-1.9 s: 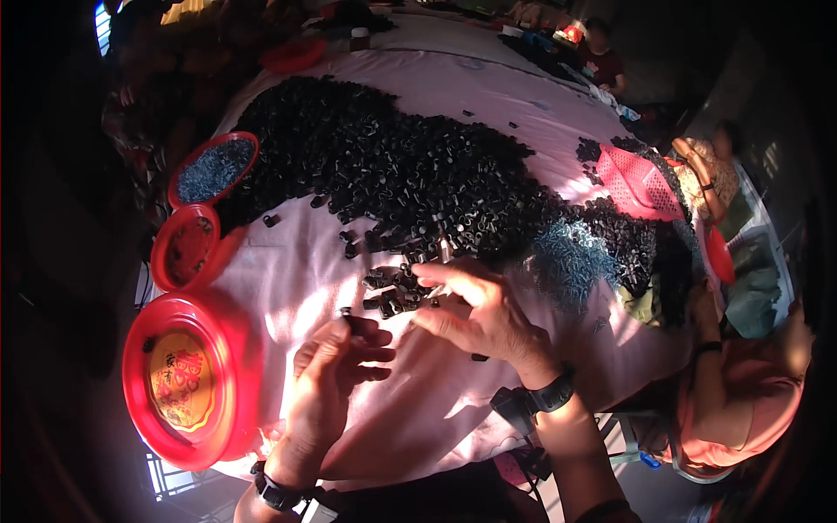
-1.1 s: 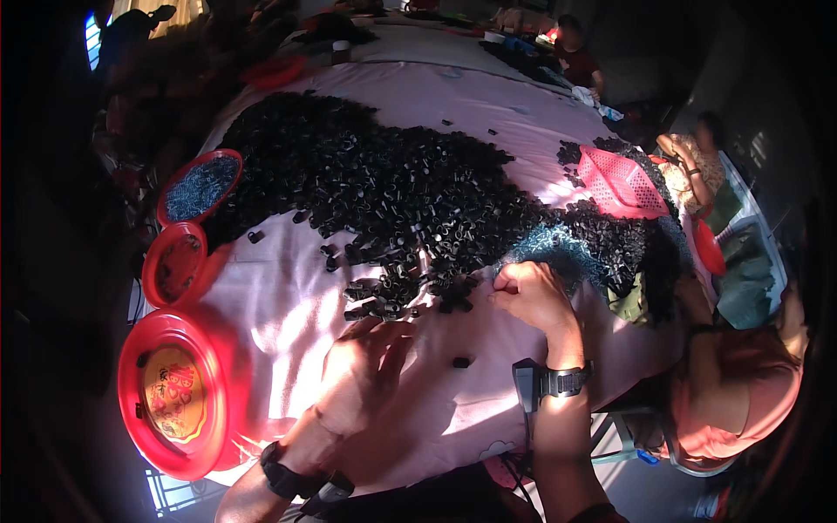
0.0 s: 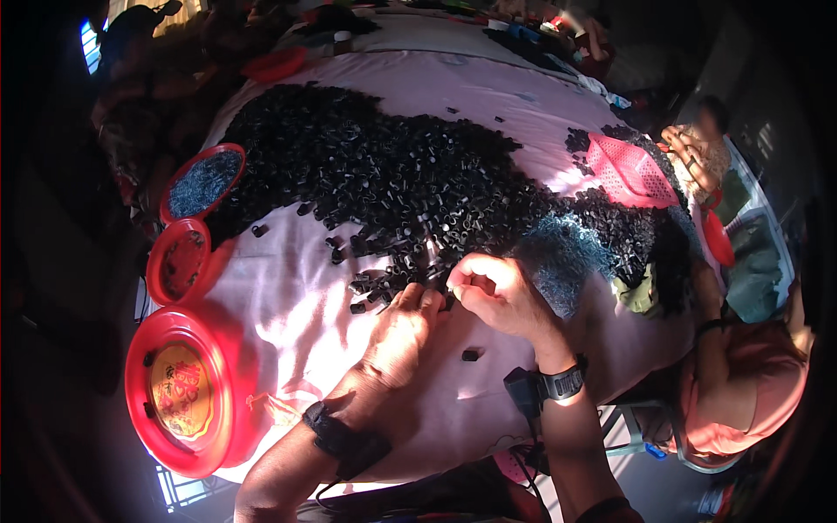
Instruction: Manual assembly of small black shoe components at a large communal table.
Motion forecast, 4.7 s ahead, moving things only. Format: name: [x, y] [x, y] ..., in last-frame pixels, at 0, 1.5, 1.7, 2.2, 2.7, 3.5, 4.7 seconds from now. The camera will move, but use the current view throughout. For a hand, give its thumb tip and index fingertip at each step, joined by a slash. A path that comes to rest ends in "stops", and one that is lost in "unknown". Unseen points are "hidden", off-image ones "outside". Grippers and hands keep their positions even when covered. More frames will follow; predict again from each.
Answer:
small black plastic clip: hidden [406, 327] [381, 310] [388, 315] [397, 321] [406, 320] [409, 325]
left hand: [425, 324]/[435, 303] [390, 321]/[404, 317] [367, 306]/[386, 297] [377, 316]/[392, 308] [387, 321]/[400, 314] [396, 325]/[404, 318] [408, 336]/[406, 326]
right hand: [465, 289]/[457, 284] [422, 324]/[411, 301] [455, 290]/[455, 276] [463, 282]/[460, 277] [443, 303]/[442, 293] [420, 315]/[408, 304] [420, 325]/[419, 319]

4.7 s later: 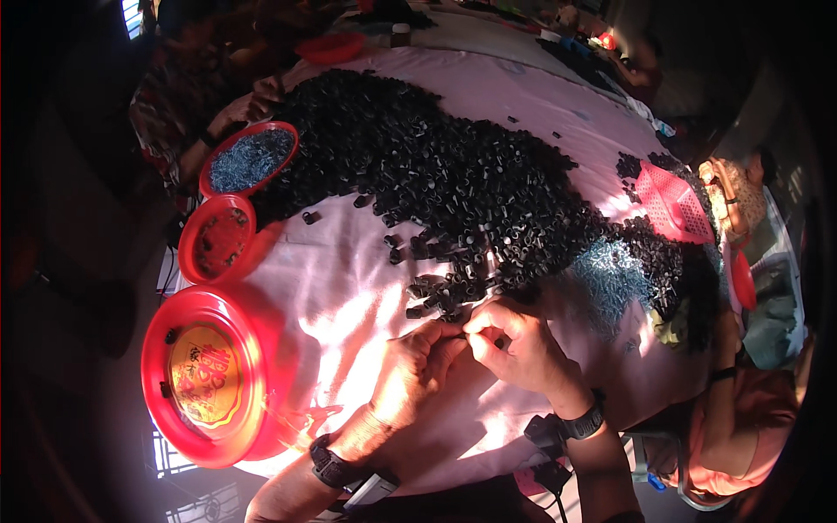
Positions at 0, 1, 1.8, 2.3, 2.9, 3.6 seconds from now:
left hand: [460, 346]/[458, 335] [457, 326]/[468, 333] [460, 336]/[481, 340] [456, 334]/[479, 342] [456, 337]/[480, 345] [463, 339]/[476, 337]
right hand: [474, 336]/[476, 330] [464, 349]/[459, 307] [471, 346]/[461, 316] [467, 347]/[461, 319] [467, 348]/[460, 321] [481, 329]/[471, 318]

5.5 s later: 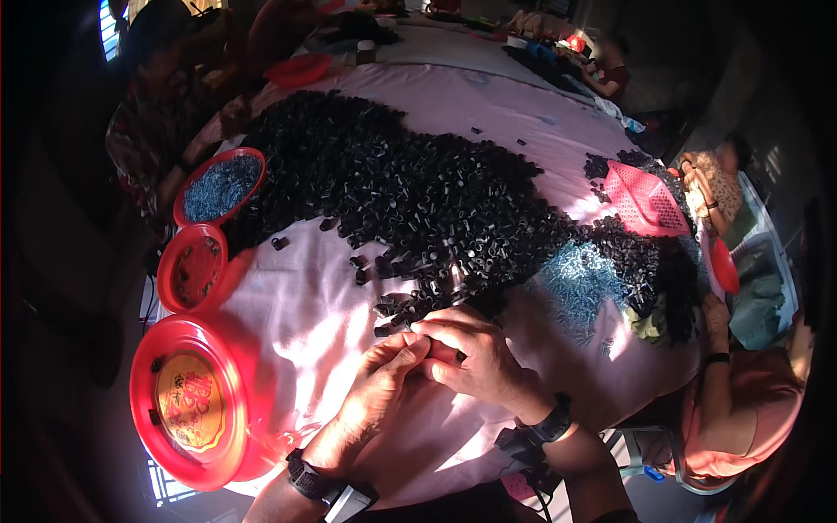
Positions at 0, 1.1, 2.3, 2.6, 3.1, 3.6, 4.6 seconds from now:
small black plastic clip: [429, 345] [428, 348] [150, 385] stops
small black plastic clip: hidden hidden hidden [438, 365] [423, 346] [431, 351] [393, 322]
left hand: [417, 338]/[435, 345] [409, 342]/[437, 348] [451, 362]/[467, 339] [443, 376]/[441, 357] [410, 345]/[421, 343] [421, 349]/[435, 347] [381, 319]/[393, 323]
right hand: [425, 363]/[418, 324] [426, 360]/[424, 332] [500, 306]/[499, 295] [509, 304]/[504, 293] [452, 362]/[445, 353] [447, 351]/[443, 345] [450, 327]/[448, 307]

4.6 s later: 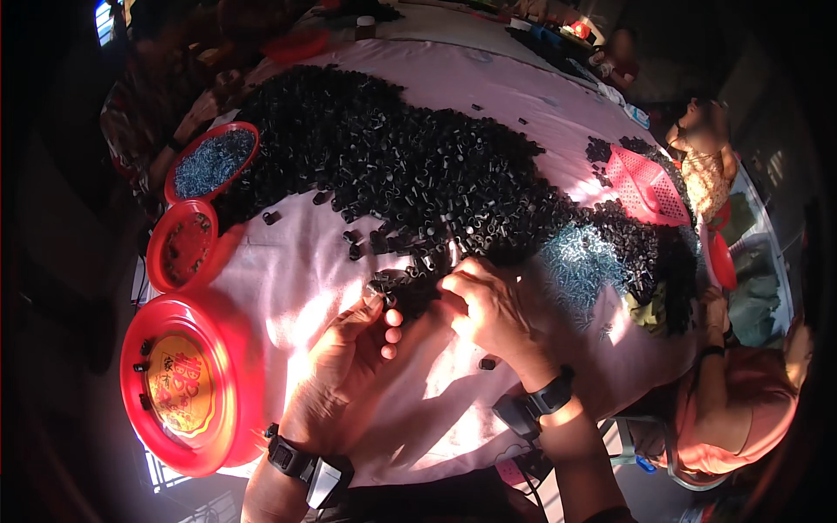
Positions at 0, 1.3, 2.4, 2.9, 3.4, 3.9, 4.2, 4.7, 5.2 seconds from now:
small black plastic clip: [388, 299] [395, 304] [424, 314] [424, 307] [423, 317] [423, 323] [430, 321] [416, 315] [426, 317]
left hand: [376, 296]/[388, 300] [377, 304]/[389, 304] [409, 316]/[422, 311] [410, 314]/[422, 306] [417, 325]/[422, 311] [421, 332]/[422, 318] [423, 332]/[421, 322] [412, 318]/[415, 317] [420, 317]/[426, 325]
right hand: [447, 306]/[445, 285] [437, 276]/[435, 269] [439, 309]/[432, 295] [437, 311]/[430, 295] [439, 317]/[435, 304] [439, 322]/[438, 316] [439, 319]/[437, 314] [430, 330]/[417, 301] [427, 340]/[416, 286]

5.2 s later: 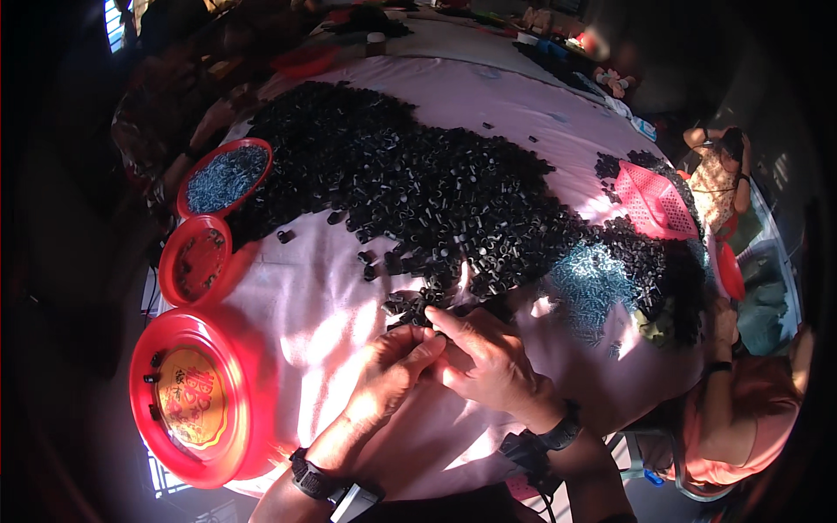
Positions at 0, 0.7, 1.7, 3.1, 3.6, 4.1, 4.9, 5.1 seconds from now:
left hand: [435, 337]/[441, 345] [423, 336]/[443, 339] [425, 342]/[448, 353] [427, 342]/[452, 352] [431, 345]/[450, 345] [435, 344]/[440, 336] [439, 354]/[438, 342] [436, 357]/[432, 342]
right hand: [441, 359]/[431, 307] [433, 358]/[429, 319] [431, 365]/[425, 332] [439, 359]/[430, 329] [454, 334]/[440, 319] [457, 337]/[443, 320] [458, 347]/[458, 339] [454, 350]/[453, 341]

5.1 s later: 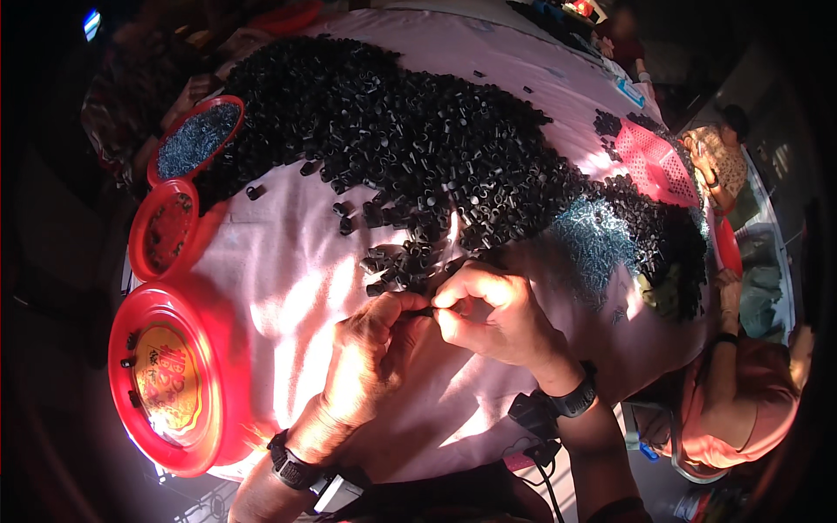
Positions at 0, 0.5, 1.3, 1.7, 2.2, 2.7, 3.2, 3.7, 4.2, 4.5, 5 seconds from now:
left hand: [423, 321]/[418, 304] [424, 321]/[426, 302] [424, 311]/[429, 308] [421, 301]/[433, 308] [419, 306]/[442, 309] [415, 301]/[431, 310] [420, 301]/[429, 306] [416, 300]/[430, 288] [423, 306]/[429, 297] [432, 316]/[427, 302] [431, 317]/[430, 301]
right hand: [444, 313]/[442, 303] [443, 310]/[444, 302] [440, 314]/[437, 290] [434, 321]/[429, 284] [447, 304]/[439, 289] [446, 301]/[436, 284] [441, 302]/[441, 289] [445, 299]/[439, 283] [445, 298]/[439, 281] [447, 303]/[442, 288] [445, 306]/[443, 293]

